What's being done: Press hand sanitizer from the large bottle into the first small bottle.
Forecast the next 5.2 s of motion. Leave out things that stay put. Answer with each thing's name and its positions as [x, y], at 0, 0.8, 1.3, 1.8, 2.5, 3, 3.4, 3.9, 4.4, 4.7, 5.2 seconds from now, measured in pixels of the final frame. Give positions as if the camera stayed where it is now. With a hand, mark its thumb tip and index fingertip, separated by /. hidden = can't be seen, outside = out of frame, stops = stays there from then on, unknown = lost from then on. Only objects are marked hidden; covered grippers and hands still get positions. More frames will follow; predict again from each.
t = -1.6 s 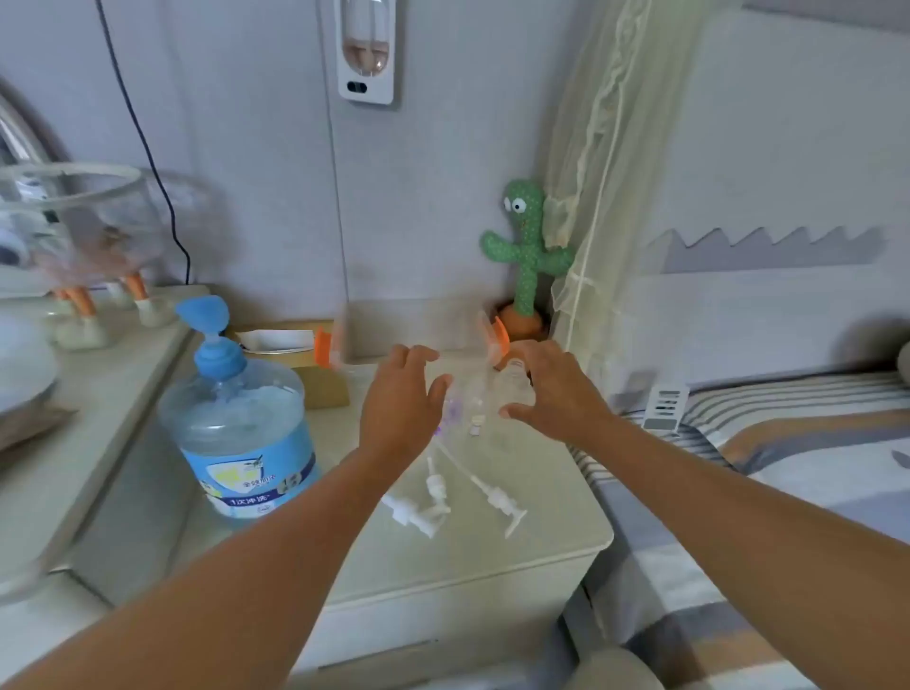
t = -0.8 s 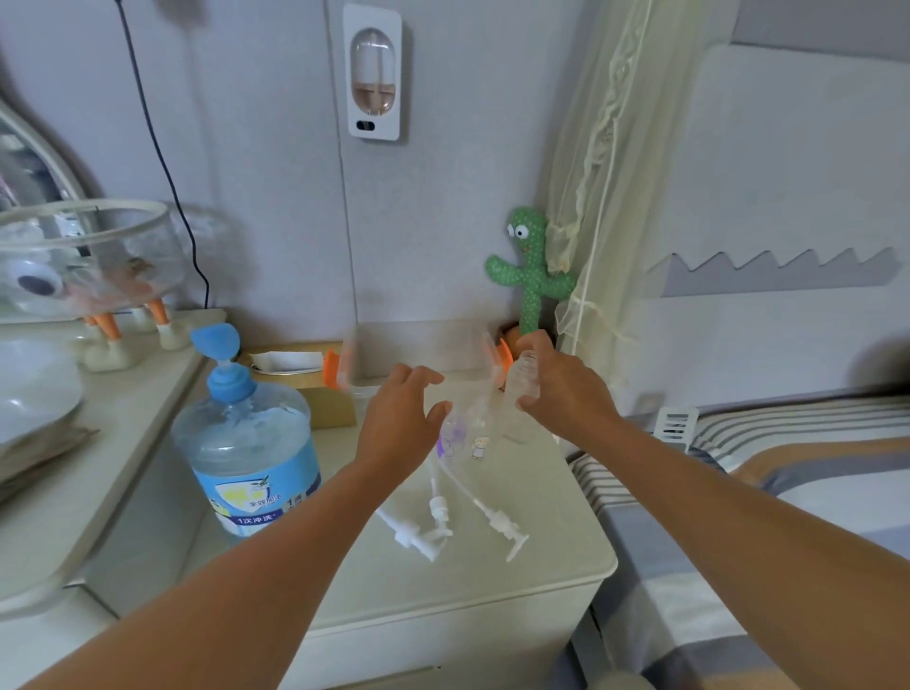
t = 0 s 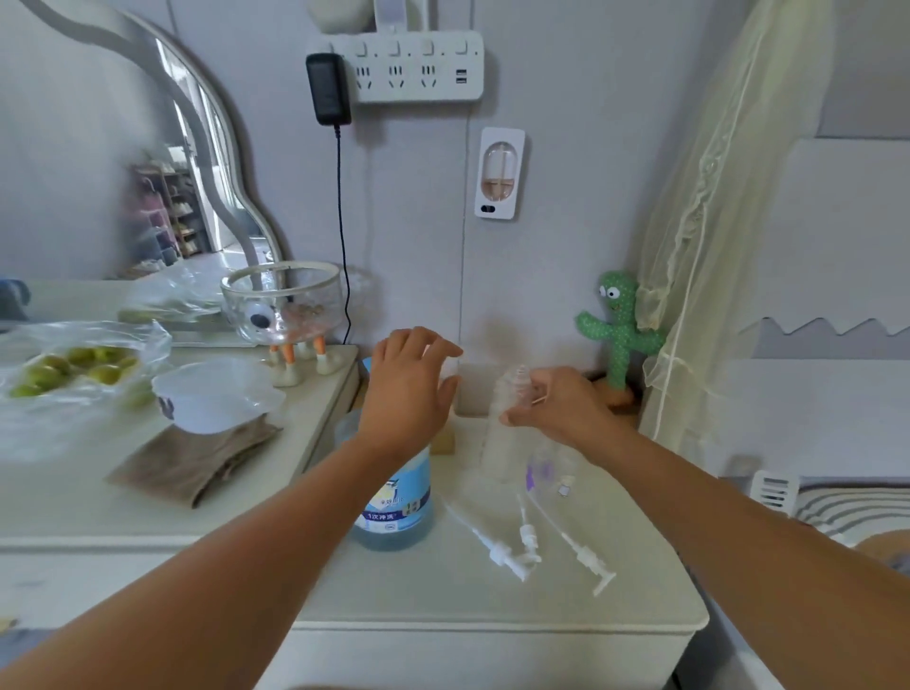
small clear plastic bottle: [508, 423] [446, 416] [452, 403] [450, 381] [446, 386] [447, 388] [445, 398] stops
blue pump head of the large sanitizer bottle: [368, 364] [384, 369] [386, 366] [384, 367] [383, 385] [384, 383] [382, 393] stops
left hand: [451, 374]/[451, 356] [378, 380]/[389, 345] [404, 367]/[377, 350] [405, 369]/[382, 354] [425, 325]/[398, 307] [431, 331]/[403, 310] [442, 335]/[412, 326] [425, 326]/[406, 324] [436, 322]/[406, 318] [431, 335]/[409, 321] [425, 330]/[411, 326]
right hand: [500, 420]/[516, 407] [428, 375]/[424, 381] [428, 399]/[435, 389] [429, 400]/[437, 358] [443, 402]/[450, 361] [444, 406]/[447, 363] [435, 421]/[443, 372] stops

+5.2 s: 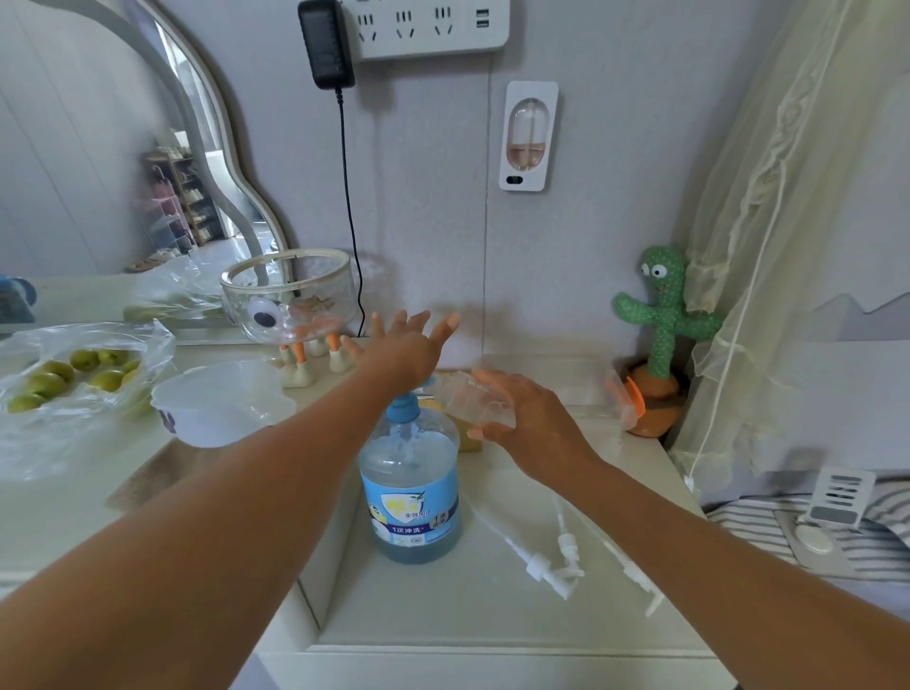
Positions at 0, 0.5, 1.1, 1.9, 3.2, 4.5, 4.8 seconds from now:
left hand: [449, 324]/[432, 318] [466, 314]/[432, 302] [471, 314]/[430, 303] [470, 318]/[434, 307] [459, 323]/[435, 309] [473, 323]/[446, 312] [472, 320]/[444, 309]

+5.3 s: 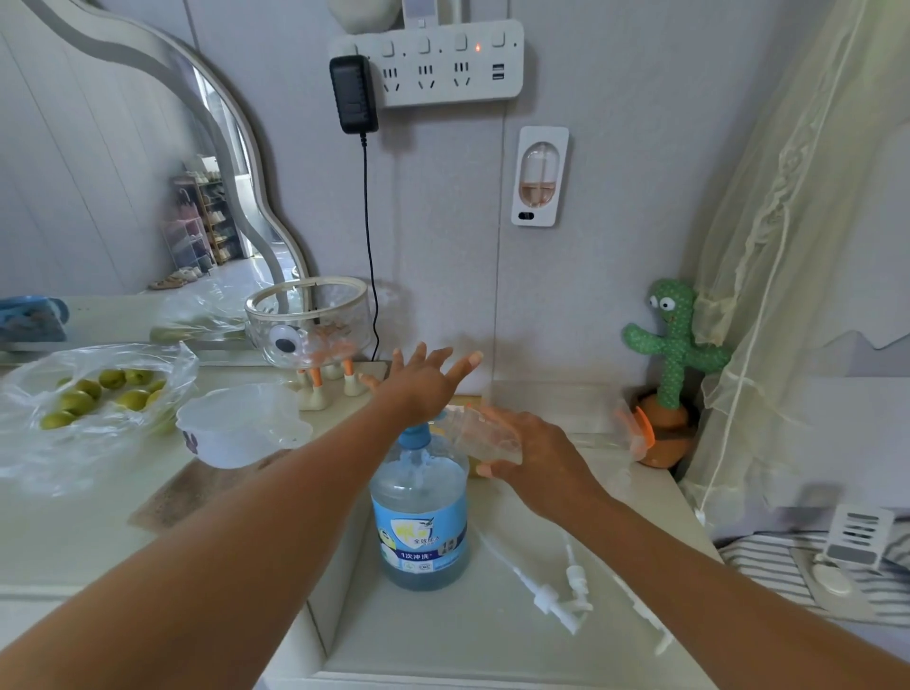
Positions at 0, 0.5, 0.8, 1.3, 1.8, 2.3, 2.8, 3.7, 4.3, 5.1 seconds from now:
left hand: [473, 357]/[460, 347] [463, 359]/[457, 339] [479, 356]/[447, 325] [477, 359]/[448, 331] [474, 350]/[444, 325] [483, 347]/[453, 328] [477, 353]/[444, 325] [473, 349]/[453, 335] stops

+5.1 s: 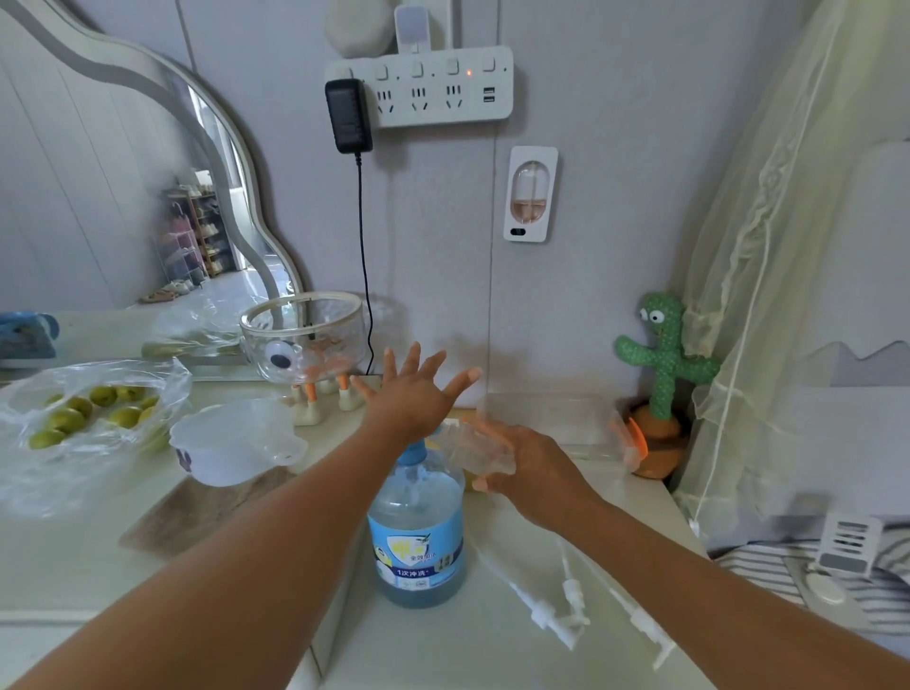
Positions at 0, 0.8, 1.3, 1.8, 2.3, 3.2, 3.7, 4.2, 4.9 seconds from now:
blue pump head of the large sanitizer bottle: [411, 440] [411, 441] [412, 441] [411, 433] [410, 431] [412, 437] [411, 430] stops
left hand: [481, 371]/[448, 348] [475, 372]/[449, 350] [475, 374]/[449, 355] [479, 367]/[450, 348] [475, 362]/[454, 356] [469, 374]/[454, 368] [451, 374]/[454, 357] [470, 363]/[444, 366] [469, 362]/[445, 363]
right hand: [469, 475]/[468, 418] [469, 479]/[466, 421] [468, 474]/[466, 415] [473, 467]/[471, 408] [475, 466]/[469, 406] [466, 480]/[463, 421] [468, 470]/[467, 413] [473, 461]/[467, 405] [472, 457]/[468, 400]

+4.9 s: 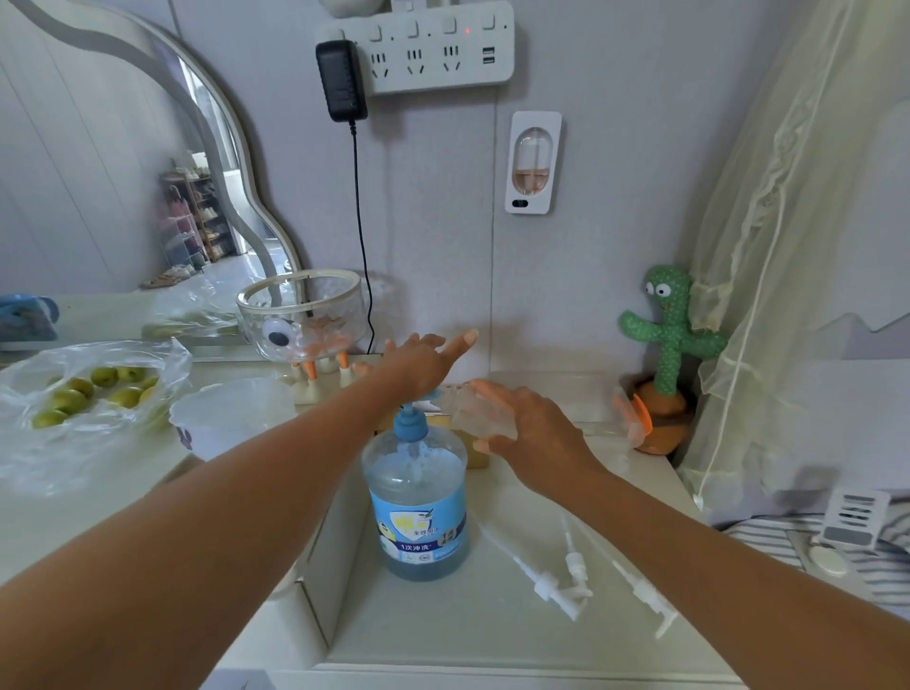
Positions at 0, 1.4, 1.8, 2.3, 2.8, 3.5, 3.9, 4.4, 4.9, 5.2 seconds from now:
left hand: [470, 338]/[446, 340] [470, 350]/[453, 341] [478, 336]/[441, 326] [480, 334]/[443, 330] [471, 353]/[454, 346] [483, 344]/[446, 325] [471, 341]/[445, 328] [479, 338]/[441, 321] [478, 343]/[445, 318] [480, 347]/[448, 330]
right hand: [474, 432]/[470, 376] [470, 449]/[470, 390] [474, 442]/[467, 381] [470, 447]/[467, 385] [471, 449]/[469, 389] [469, 451]/[469, 389] [462, 449]/[464, 387] [474, 444]/[467, 383] stops

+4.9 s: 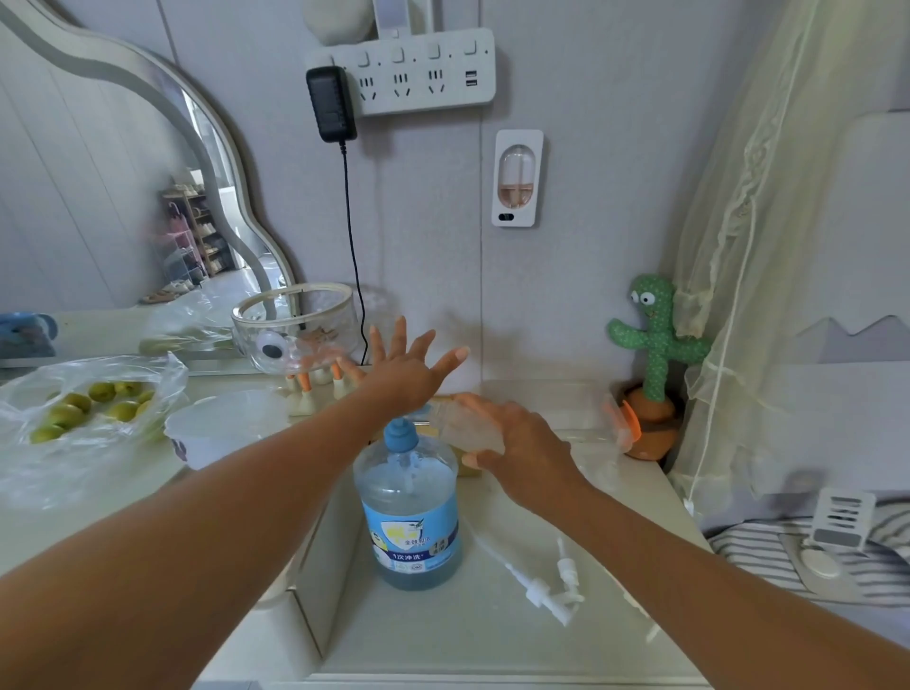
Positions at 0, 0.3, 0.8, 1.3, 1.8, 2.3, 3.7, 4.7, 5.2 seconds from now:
left hand: [466, 352]/[434, 329] [467, 356]/[438, 340] [454, 352]/[434, 343] [465, 357]/[434, 350] [458, 365]/[445, 357] [460, 360]/[453, 351] [474, 363]/[441, 354] [466, 351]/[431, 350] [473, 356]/[439, 360]
right hand: [467, 446]/[460, 387] [462, 449]/[457, 392] [469, 442]/[460, 379] [469, 444]/[461, 384] [461, 456]/[461, 394] [454, 454]/[456, 390] [450, 461]/[452, 395] [455, 455]/[450, 393] [453, 465]/[452, 400]

